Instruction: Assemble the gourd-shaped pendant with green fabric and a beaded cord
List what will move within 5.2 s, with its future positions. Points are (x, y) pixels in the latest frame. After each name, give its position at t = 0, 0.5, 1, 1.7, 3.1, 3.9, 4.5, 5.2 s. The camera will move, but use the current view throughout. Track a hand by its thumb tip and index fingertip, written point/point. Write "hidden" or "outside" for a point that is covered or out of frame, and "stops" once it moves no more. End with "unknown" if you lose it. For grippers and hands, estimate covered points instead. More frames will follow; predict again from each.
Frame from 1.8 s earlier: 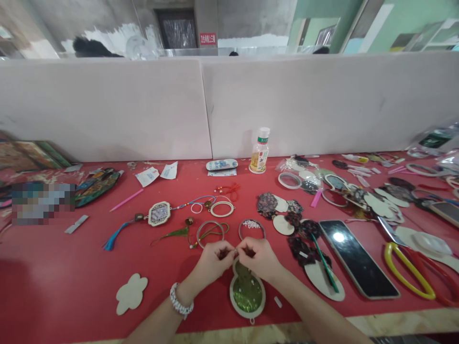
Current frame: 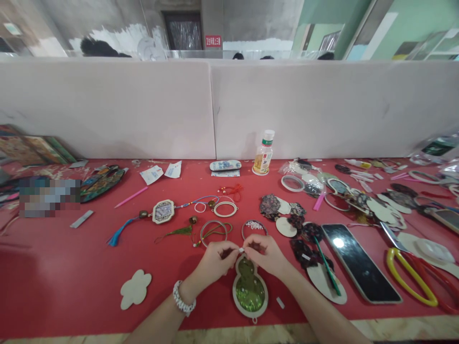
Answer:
left hand: (241, 250)/(243, 258) (239, 258)/(245, 260) (241, 256)/(242, 253) (239, 251)/(239, 254) (237, 247)/(230, 241) (235, 245)/(237, 249) (233, 250)/(240, 252) (233, 251)/(240, 253)

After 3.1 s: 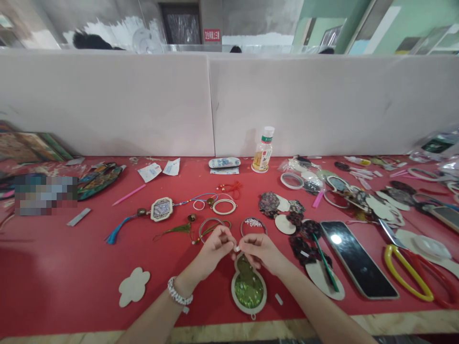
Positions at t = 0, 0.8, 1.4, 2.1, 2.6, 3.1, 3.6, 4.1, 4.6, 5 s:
left hand: (236, 244)/(229, 239) (234, 243)/(235, 246) (232, 248)/(239, 250) (232, 248)/(239, 251) (233, 248)/(239, 250) (231, 248)/(234, 252) (234, 244)/(236, 251) (231, 244)/(232, 250) (228, 246)/(231, 252) (229, 247)/(231, 254)

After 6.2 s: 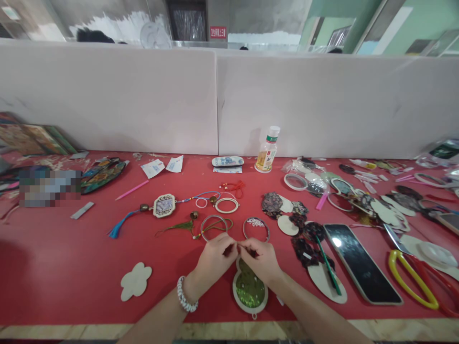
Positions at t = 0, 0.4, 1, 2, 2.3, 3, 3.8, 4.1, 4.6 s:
right hand: (241, 247)/(238, 250) (243, 242)/(243, 246) (244, 238)/(247, 245) (244, 248)/(244, 249) (243, 247)/(243, 248) (244, 252)/(241, 254) (244, 254)/(239, 255) (242, 251)/(240, 253) (241, 246)/(244, 248)

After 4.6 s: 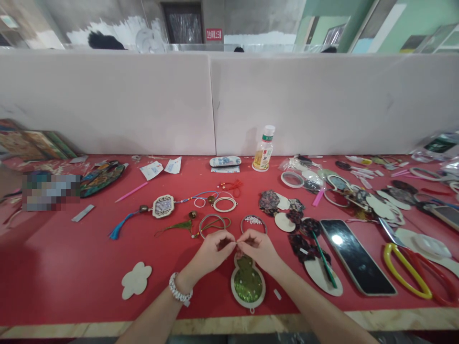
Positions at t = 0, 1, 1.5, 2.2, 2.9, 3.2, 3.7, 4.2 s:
right hand: (237, 243)/(240, 245) (239, 245)/(240, 247) (255, 224)/(253, 231) (254, 221)/(252, 222) (245, 235)/(243, 241) (240, 239)/(238, 243) stops

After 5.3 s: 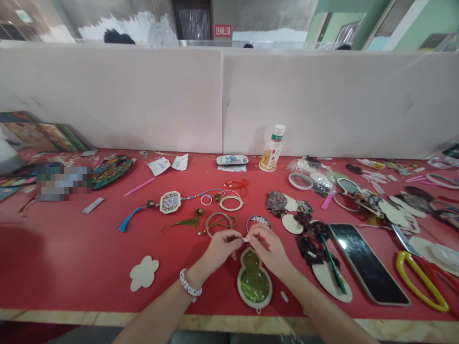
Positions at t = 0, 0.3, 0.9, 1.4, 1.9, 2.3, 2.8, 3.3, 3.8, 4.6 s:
small white piece of double-sided tape: (245, 240) (245, 239) (244, 238) (244, 239) (244, 240) (244, 240) (244, 240) (244, 239) (245, 240) (239, 233)
left hand: (245, 240)/(245, 243) (246, 239)/(245, 242) (247, 241)/(245, 243) (247, 241)/(246, 244) (247, 242)/(245, 245) (246, 243)/(245, 244) (246, 242)/(245, 244) (245, 242)/(245, 244) (244, 242)/(247, 245) (241, 234)/(237, 238)
right hand: (251, 236)/(251, 241) (250, 237)/(250, 241) (248, 239)/(248, 243) (250, 240)/(247, 241) (249, 241)/(247, 244) (249, 240)/(247, 243) (249, 239)/(247, 241) (248, 241)/(247, 243) (249, 240)/(247, 243) (252, 261)/(249, 267)

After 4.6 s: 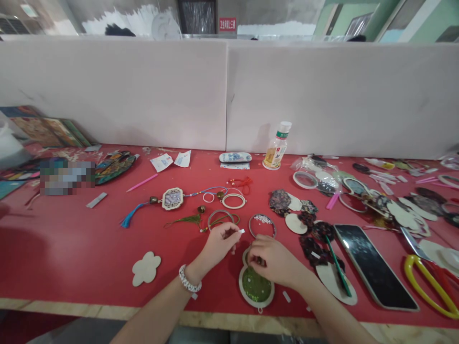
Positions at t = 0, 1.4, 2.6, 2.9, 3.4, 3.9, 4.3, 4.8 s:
thin roll of double-sided tape: (221, 223) (221, 223) (223, 227) (222, 224) (234, 222) (242, 224) (237, 224) (237, 225)
left hand: (243, 232)/(240, 236) (243, 235)/(241, 238) (231, 238)/(237, 225) (228, 236)/(230, 233) (241, 235)/(242, 226) (244, 240)/(249, 232) (244, 239)/(240, 237) (245, 238)/(242, 238)
right hand: (254, 260)/(251, 266) (255, 259)/(253, 262) (303, 241)/(309, 272) (302, 232)/(292, 256) (257, 238)/(246, 219) (255, 233)/(251, 218) (251, 241)/(250, 217) (257, 238)/(249, 221)

